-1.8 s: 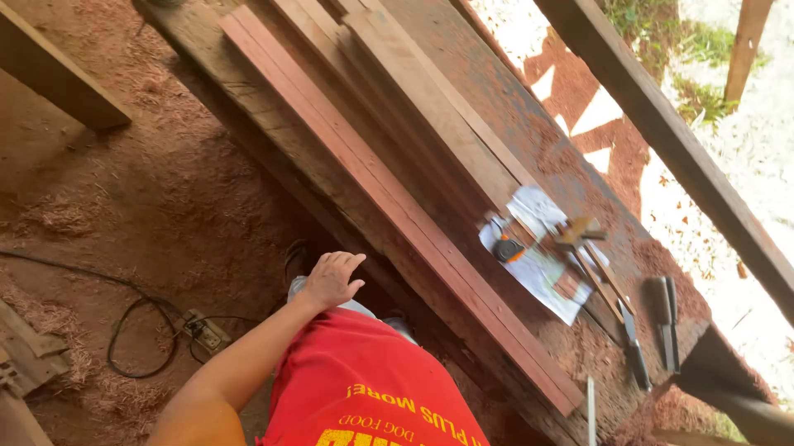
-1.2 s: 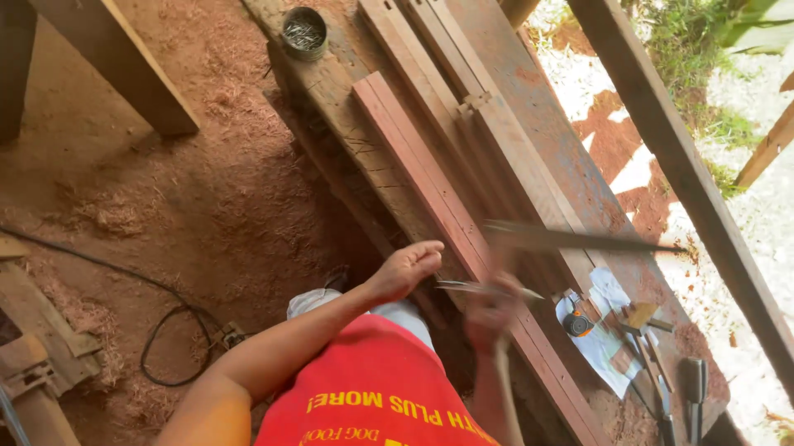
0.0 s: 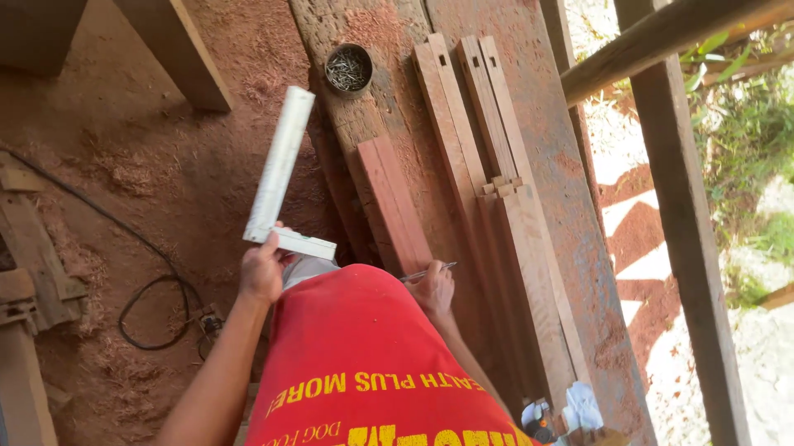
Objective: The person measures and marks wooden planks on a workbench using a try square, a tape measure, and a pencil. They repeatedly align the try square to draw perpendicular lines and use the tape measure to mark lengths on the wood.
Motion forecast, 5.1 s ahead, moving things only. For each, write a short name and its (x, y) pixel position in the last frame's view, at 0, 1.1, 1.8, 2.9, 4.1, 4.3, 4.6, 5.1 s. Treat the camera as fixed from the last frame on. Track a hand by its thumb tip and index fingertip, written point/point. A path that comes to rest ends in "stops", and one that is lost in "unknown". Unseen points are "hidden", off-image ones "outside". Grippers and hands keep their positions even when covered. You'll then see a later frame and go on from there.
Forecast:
metal try square: (273, 183) (392, 172) stops
silver marking pencil: (428, 271) (425, 266) (422, 262) (422, 259) (422, 257) (423, 257) (435, 233) (404, 146)
left hand: (271, 231)/(279, 223) (376, 190)/(362, 193) (385, 189)/(360, 196) stops
right hand: (409, 277)/(427, 268) (407, 275)/(423, 258) (408, 273)/(421, 257) (406, 268)/(420, 256) (406, 266)/(420, 255) (407, 266)/(420, 255) (436, 231)/(437, 234) (388, 151)/(393, 149)

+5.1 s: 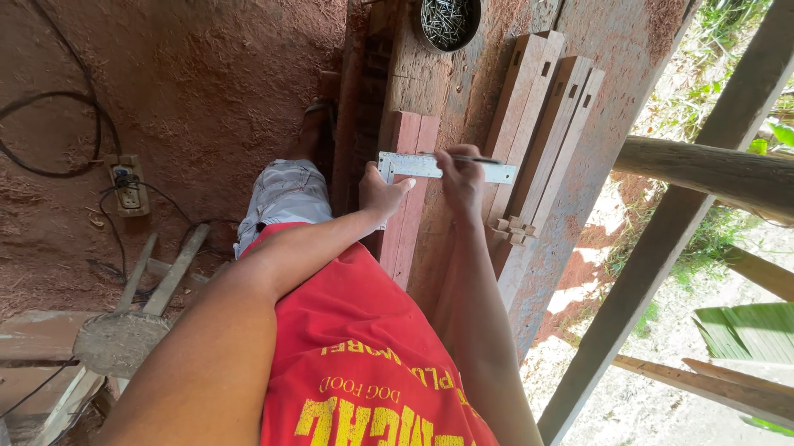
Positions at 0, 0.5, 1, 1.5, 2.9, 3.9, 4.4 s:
silver marking pencil: (462, 157) (443, 156) (450, 155) (469, 157) (435, 222) (415, 239) (416, 238)
right hand: (443, 153)/(448, 151) (425, 152)/(426, 149) (432, 152)/(436, 150) (448, 151)/(452, 149) (423, 218)/(427, 209) (381, 244)/(406, 227) (383, 243)/(406, 226)

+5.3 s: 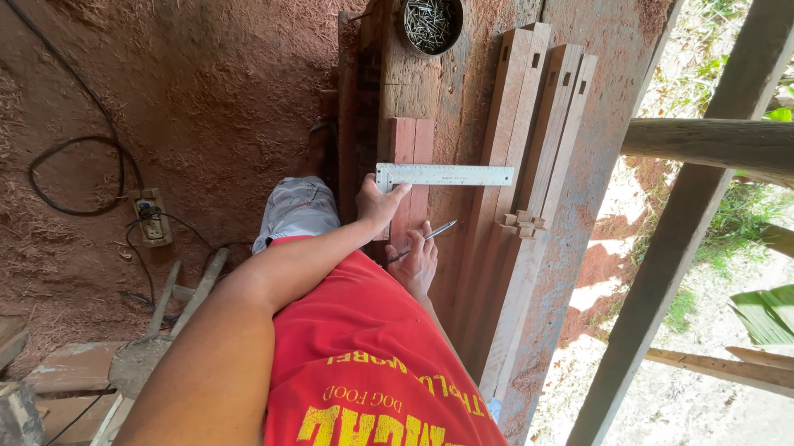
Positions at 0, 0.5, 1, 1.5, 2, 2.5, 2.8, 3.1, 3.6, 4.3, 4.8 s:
metal try square: (429, 175) (428, 158) (432, 158) (432, 155) (432, 162) (430, 184) (431, 182) (432, 180) (432, 180) (434, 157) (434, 156)
left hand: (407, 184)/(388, 182) (406, 170)/(390, 166) (412, 170)/(391, 164) (412, 169)/(391, 162) (412, 177)/(391, 169) (410, 197)/(389, 190) (411, 194)/(389, 187) (410, 194)/(389, 187) (410, 193)/(390, 185) (413, 168)/(392, 162) (414, 168)/(393, 163)

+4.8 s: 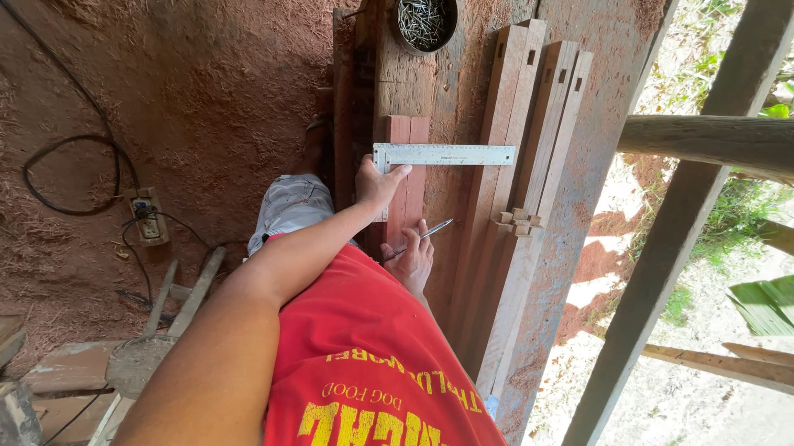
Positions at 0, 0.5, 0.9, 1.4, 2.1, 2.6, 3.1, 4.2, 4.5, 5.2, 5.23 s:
metal try square: (428, 154) (429, 155) (422, 154) (412, 153) (429, 155) (413, 153) (426, 153) (404, 121) (305, 34) (475, 246) (474, 251)
silver marking pencil: (419, 239) (432, 230) (449, 143) (435, 140) (470, 138) (436, 139) (453, 135) (443, 306) (429, 323) stops
left hand: (408, 167)/(387, 161) (408, 167)/(386, 162) (406, 166)/(385, 161) (406, 165)/(387, 161) (407, 167)/(387, 163) (407, 165)/(386, 161) (405, 166)/(385, 161) (347, 134)/(350, 149) (188, 99)/(249, 121) (419, 273)/(415, 249) (418, 275)/(415, 248)
right hand: (384, 247)/(405, 229) (410, 233)/(425, 215) (443, 140)/(439, 135) (423, 139)/(421, 135) (459, 135)/(461, 136) (421, 138)/(420, 136) (443, 134)/(445, 131) (420, 309)/(433, 297) (400, 320)/(419, 313) (395, 312)/(419, 307) (395, 312)/(419, 307)

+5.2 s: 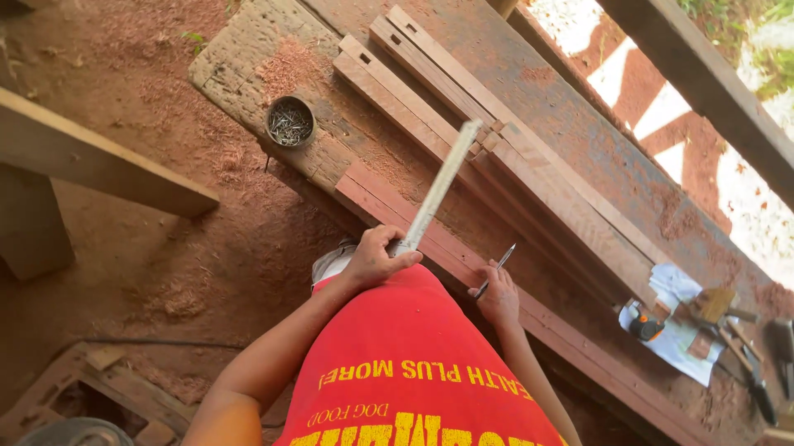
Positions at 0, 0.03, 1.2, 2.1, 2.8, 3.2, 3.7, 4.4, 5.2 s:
metal try square: (432, 202) (437, 205) (499, 418) outside outside outside outside outside outside
silver marking pencil: (495, 270) (495, 271) (446, 407) outside outside outside outside outside outside
orange and black tape measure: (644, 327) (644, 327) (644, 327) (644, 327) (644, 327) (650, 333) (657, 340) outside (639, 395)
left hand: (416, 256)/(403, 244) (416, 258)/(404, 244) (446, 414)/(470, 393) (517, 332)/(542, 304) (619, 391)/(632, 364) (664, 369)/(682, 350) (656, 358)/(664, 341) outside (655, 409)/(647, 401)
right hand: (470, 289)/(482, 268) (470, 288)/(482, 268) (450, 391)/(445, 387) outside outside outside outside outside outside

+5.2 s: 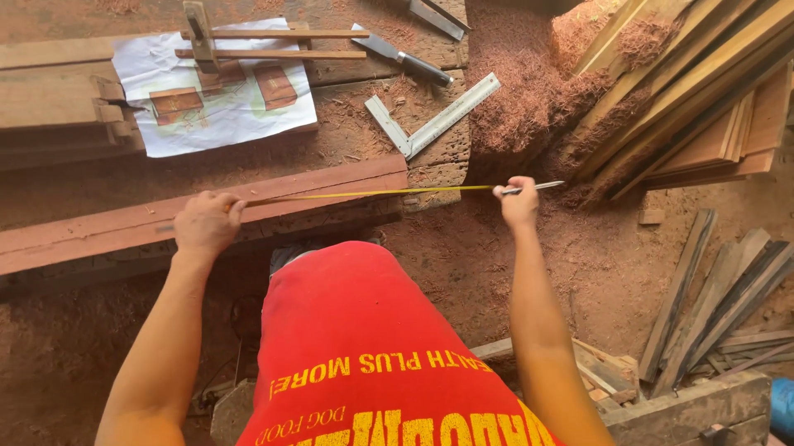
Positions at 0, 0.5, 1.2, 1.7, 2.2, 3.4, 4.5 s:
silver marking pencil: (531, 187) (534, 166) (434, 185) (431, 193) stops
right hand: (488, 192)/(500, 184) (496, 169)/(512, 160) (417, 177)/(420, 175) (407, 183)/(408, 183) stops

